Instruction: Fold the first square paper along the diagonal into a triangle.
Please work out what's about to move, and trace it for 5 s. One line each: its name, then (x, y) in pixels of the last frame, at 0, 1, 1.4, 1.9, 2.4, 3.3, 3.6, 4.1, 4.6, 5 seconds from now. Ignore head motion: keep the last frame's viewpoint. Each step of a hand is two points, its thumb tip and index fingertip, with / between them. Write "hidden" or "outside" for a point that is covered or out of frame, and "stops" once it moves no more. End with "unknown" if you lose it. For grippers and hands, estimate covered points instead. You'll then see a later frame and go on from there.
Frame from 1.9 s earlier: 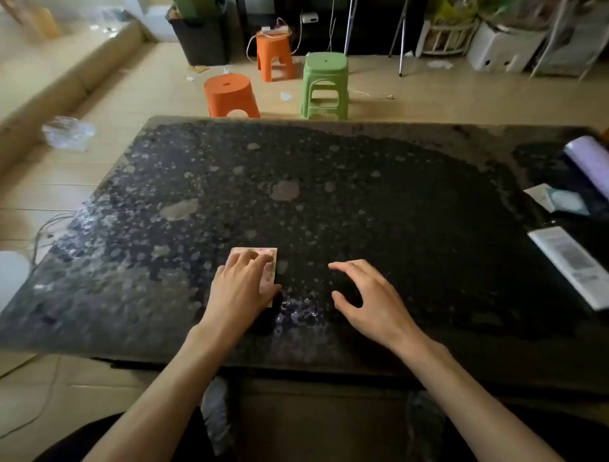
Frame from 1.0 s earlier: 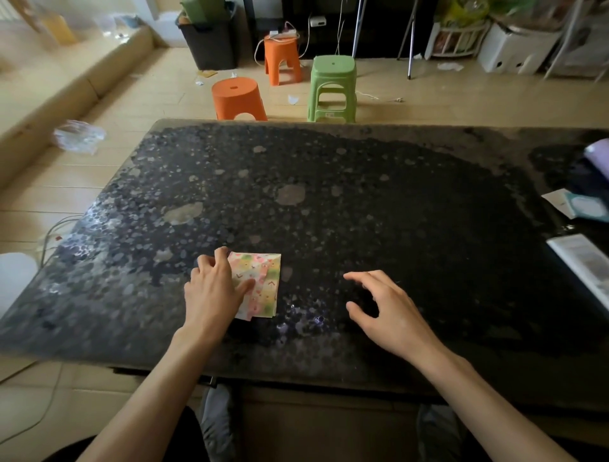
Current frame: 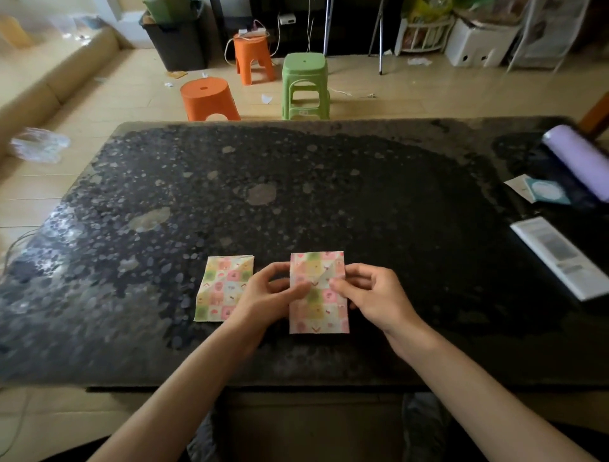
patterned origami paper sheet with white back: (319, 292) (354, 295) (355, 295) (355, 292) (354, 291) (349, 290) stops
left hand: (310, 284)/(304, 270) (337, 315)/(341, 294) (333, 315)/(334, 306) (337, 304)/(334, 301) (332, 297)/(327, 297) (327, 289)/(316, 295) (324, 290)/(315, 294) (324, 292)/(317, 295) (307, 291)/(318, 291) (325, 293)/(316, 293)
right hand: (332, 280)/(331, 272) (362, 317)/(356, 311) (358, 324)/(358, 321) (355, 306)/(359, 309) (353, 294)/(356, 300) (350, 290)/(363, 294) (352, 288)/(361, 285) (351, 288)/(352, 280) stops

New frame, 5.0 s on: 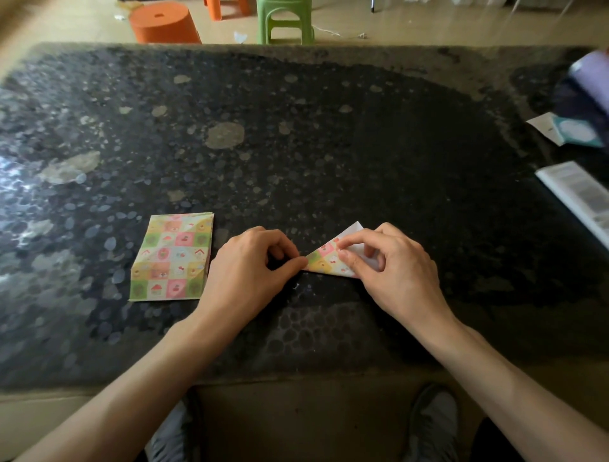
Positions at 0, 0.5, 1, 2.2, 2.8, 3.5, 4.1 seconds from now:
left hand: (307, 259)/(295, 259) (302, 260)/(300, 259) (300, 259)/(302, 257) (303, 260)/(309, 255) (267, 264)/(316, 252) (307, 259)/(312, 252) (313, 262)/(314, 255)
right hand: (341, 251)/(342, 242) (342, 253)/(344, 246) (335, 252)/(345, 248) (333, 255)/(344, 248) (331, 255)/(346, 250) (333, 254)/(347, 248) (317, 261)/(348, 249)

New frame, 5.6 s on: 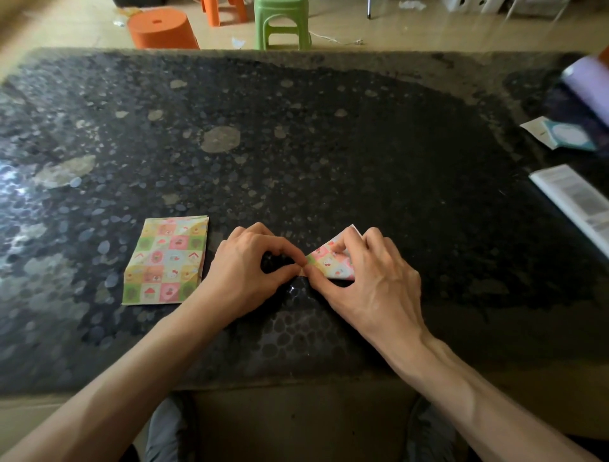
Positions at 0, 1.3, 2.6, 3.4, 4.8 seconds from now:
left hand: (305, 265)/(309, 259) (315, 267)/(307, 258) (329, 263)/(326, 240) (311, 268)/(313, 241) (324, 285)/(323, 274)
right hand: (307, 270)/(341, 250) (317, 274)/(338, 253) (343, 274)/(359, 240) (366, 282)/(375, 242) (343, 304)/(333, 301)

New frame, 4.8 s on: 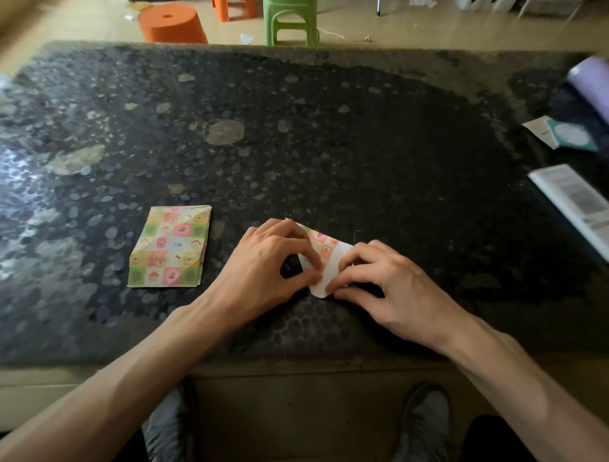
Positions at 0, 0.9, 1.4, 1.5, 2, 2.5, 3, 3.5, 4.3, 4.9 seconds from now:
left hand: (320, 275)/(319, 264) (330, 281)/(320, 274) (329, 282)/(321, 270) (329, 283)/(321, 270) (326, 284)/(319, 268) (321, 273)/(321, 267) (326, 286)/(321, 269) (325, 285)/(320, 257) (323, 288)/(323, 254) (321, 286)/(320, 246)
right hand: (337, 293)/(328, 290) (326, 279)/(324, 268) (326, 277)/(331, 266) (327, 278)/(332, 269) (327, 278)/(333, 273) (326, 278)/(332, 274) (326, 278)/(333, 273) (322, 286)/(328, 264) (333, 282)/(328, 250) (327, 278)/(332, 248)

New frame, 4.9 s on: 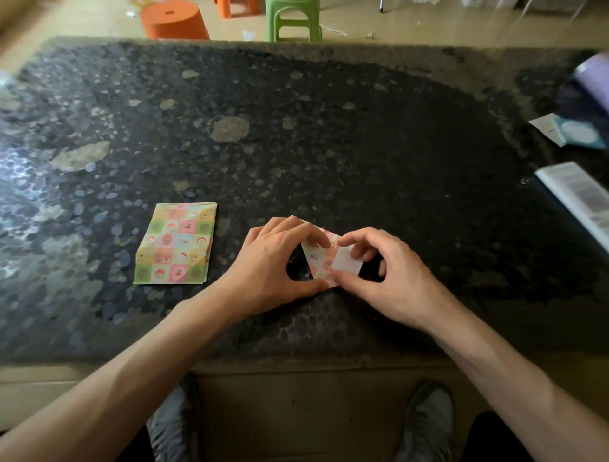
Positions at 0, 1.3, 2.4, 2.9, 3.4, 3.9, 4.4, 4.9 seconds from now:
patterned origami paper sheet with white back: (330, 255) (333, 262) (328, 254) (323, 247) stops
left hand: (328, 284)/(326, 244) (334, 280)/(333, 232) (302, 254)/(307, 244) (298, 256)/(303, 240) (298, 257)/(310, 241) (296, 268)/(312, 249) (298, 269)/(312, 251) (308, 277)/(312, 243)
right hand: (334, 276)/(338, 245) (340, 258)/(348, 226) (347, 274)/(344, 271) (358, 290)/(324, 257) (333, 292)/(326, 282) (323, 278)/(320, 275) (312, 271)/(312, 272) (311, 268)/(318, 246)

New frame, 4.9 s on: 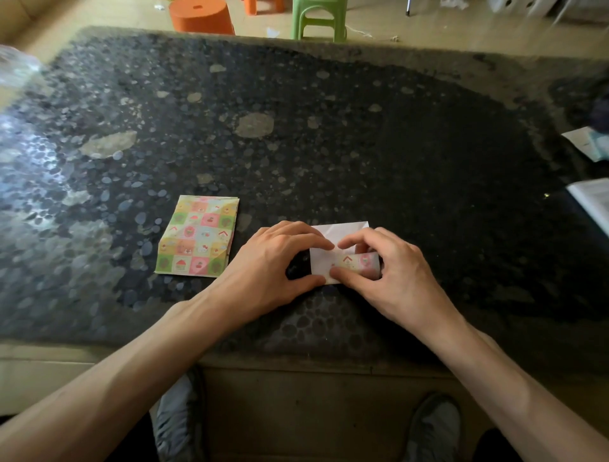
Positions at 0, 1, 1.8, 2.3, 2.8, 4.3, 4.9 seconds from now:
left hand: (327, 279)/(334, 244) (329, 275)/(335, 235) (327, 279)/(337, 261) (323, 279)/(337, 261) (330, 276)/(336, 262) (350, 276)/(331, 263) (352, 276)/(331, 263)
right hand: (332, 269)/(339, 248) (330, 270)/(346, 247) (330, 275)/(352, 234) (322, 280)/(353, 229) (334, 278)/(353, 229) (354, 273)/(376, 228) (352, 272)/(378, 231)

